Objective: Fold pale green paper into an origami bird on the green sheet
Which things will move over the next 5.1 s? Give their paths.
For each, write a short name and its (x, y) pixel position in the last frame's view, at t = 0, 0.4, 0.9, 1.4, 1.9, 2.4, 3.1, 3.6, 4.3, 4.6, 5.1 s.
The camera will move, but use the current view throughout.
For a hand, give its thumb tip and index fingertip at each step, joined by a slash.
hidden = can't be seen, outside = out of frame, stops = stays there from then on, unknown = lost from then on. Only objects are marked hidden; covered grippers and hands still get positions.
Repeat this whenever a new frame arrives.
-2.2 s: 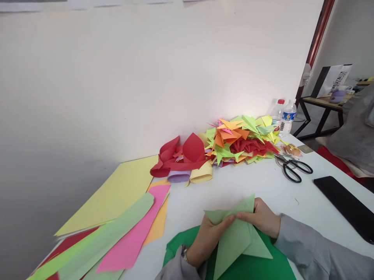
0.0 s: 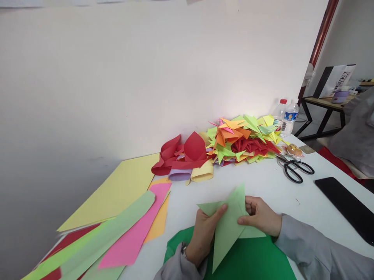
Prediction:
pale green folded paper: (230, 222) (229, 220) (231, 218) (230, 220) (231, 219) (230, 220) (230, 215) (227, 212) (227, 211) (231, 204) (231, 206)
left hand: (228, 205)/(226, 195) (227, 202)/(226, 197) (231, 209)/(229, 201) (226, 202)/(229, 199) (231, 210)/(231, 203) (225, 203)/(227, 202) (235, 216)/(233, 204) (235, 214)/(231, 203) (239, 217)/(235, 213) (240, 218)/(234, 227) (241, 220)/(234, 227)

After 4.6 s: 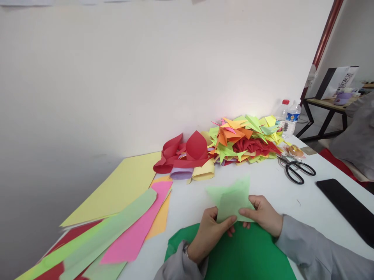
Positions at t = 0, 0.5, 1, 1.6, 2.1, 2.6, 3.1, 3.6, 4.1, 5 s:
pale green folded paper: (232, 203) (233, 205) (235, 198) (240, 189) (242, 188) (233, 209) (239, 224) (241, 223) (243, 217) (246, 201)
left hand: (241, 217)/(235, 226) (242, 220)/(234, 226) (238, 212)/(233, 222) (226, 201)/(221, 222) (218, 195)/(216, 218) (226, 203)/(229, 200) (233, 209)/(236, 208) (232, 207)/(230, 216) (232, 208)/(228, 219) (229, 206)/(228, 215)
right hand: (237, 215)/(238, 213) (236, 221)/(237, 217) (239, 210)/(241, 208) (242, 200)/(243, 199) (243, 196)/(245, 197) (239, 223)/(234, 215) (240, 210)/(238, 206) (241, 208)/(238, 202) (243, 204)/(239, 195) (251, 188)/(249, 185)

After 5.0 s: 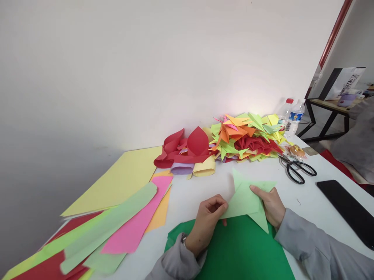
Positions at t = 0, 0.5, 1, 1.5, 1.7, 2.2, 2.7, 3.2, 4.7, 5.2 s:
pale green folded paper: (247, 198) (248, 192) (248, 192) (245, 193) (241, 200) (237, 202) (237, 201) (235, 203) (228, 204) (234, 220)
left hand: (230, 203)/(228, 212) (226, 199)/(221, 208) (222, 197)/(218, 206) (238, 217)/(235, 212) (243, 220)/(240, 224) (240, 215)/(235, 226) (241, 216)/(237, 229) (241, 218)/(242, 215) (229, 202)/(226, 191) (239, 218)/(237, 201)
right hand: (252, 186)/(250, 183) (254, 181)/(253, 180) (254, 180)/(252, 180) (253, 181)/(251, 177) (250, 187)/(246, 179) (238, 211)/(237, 197) (239, 218)/(237, 201) (240, 215)/(235, 202) (243, 204)/(247, 211) (241, 205)/(238, 208)

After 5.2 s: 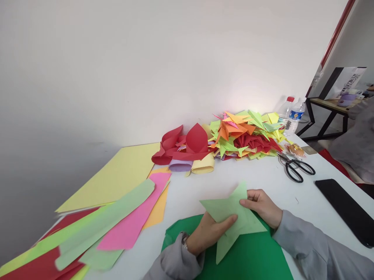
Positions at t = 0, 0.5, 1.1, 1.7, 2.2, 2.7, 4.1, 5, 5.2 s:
pale green folded paper: (233, 217) (231, 214) (225, 208) (220, 197) (222, 198) (231, 198) (237, 196) (245, 194) (247, 191)
left hand: (238, 215)/(236, 198) (233, 205)/(231, 193) (226, 198)/(224, 191) (218, 190)/(211, 180) (222, 193)/(221, 187) (233, 205)/(231, 215) (237, 208)/(234, 220) (234, 200)/(232, 216) (232, 197)/(231, 212)
right hand: (240, 203)/(236, 205) (237, 210)/(245, 212) (238, 207)/(242, 209) (245, 188)/(246, 196) (240, 196)/(241, 200) unknown

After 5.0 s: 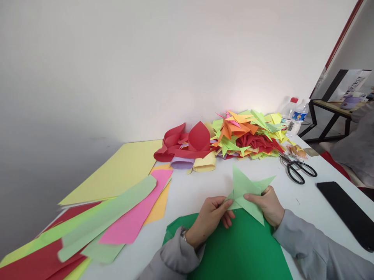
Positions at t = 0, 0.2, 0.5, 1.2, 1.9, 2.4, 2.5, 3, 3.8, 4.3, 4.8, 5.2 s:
pale green folded paper: (246, 194) (248, 191) (248, 189) (250, 185) (251, 184) (251, 183) (251, 183) (241, 194) (222, 188) (219, 186) (209, 177) (204, 173)
black scissors: (295, 167) (295, 167) (295, 167) (295, 167) (295, 167) (295, 167) (295, 167) (295, 167) (295, 167) (293, 168) (262, 205) (236, 219)
left hand: (235, 200)/(233, 215) (233, 196)/(231, 211) (231, 194)/(231, 206) (219, 187)/(224, 191) (223, 197)/(224, 198) (224, 197)/(224, 199) (224, 198)/(223, 199) (243, 216)/(239, 216) (226, 192)/(228, 216) (223, 189)/(226, 210) (213, 180)/(216, 191) (208, 178)/(211, 190)
right hand: (245, 197)/(243, 190) (246, 194)/(245, 187) (248, 192)/(248, 186) (250, 190)/(249, 177) (250, 187)/(250, 177) (250, 188)/(250, 177) (250, 188)/(250, 177) (243, 196)/(238, 191) (290, 171)/(292, 164) (300, 176)/(302, 165) (265, 208)/(261, 209) (240, 215)/(240, 217)

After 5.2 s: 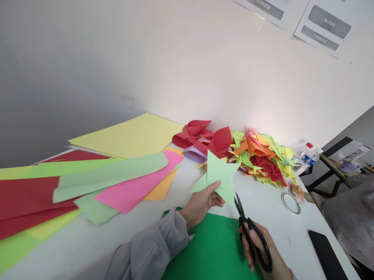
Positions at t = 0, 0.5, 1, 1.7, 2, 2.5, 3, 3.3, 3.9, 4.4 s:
left hand: (222, 182)/(219, 194) (225, 183)/(223, 201) stops
right hand: (247, 230)/(238, 234) (248, 242)/(238, 243) (247, 241)/(238, 244) (246, 242)/(238, 244) (246, 240)/(239, 245) (248, 239)/(237, 236) (247, 240)/(238, 243) (245, 237)/(240, 245) stops

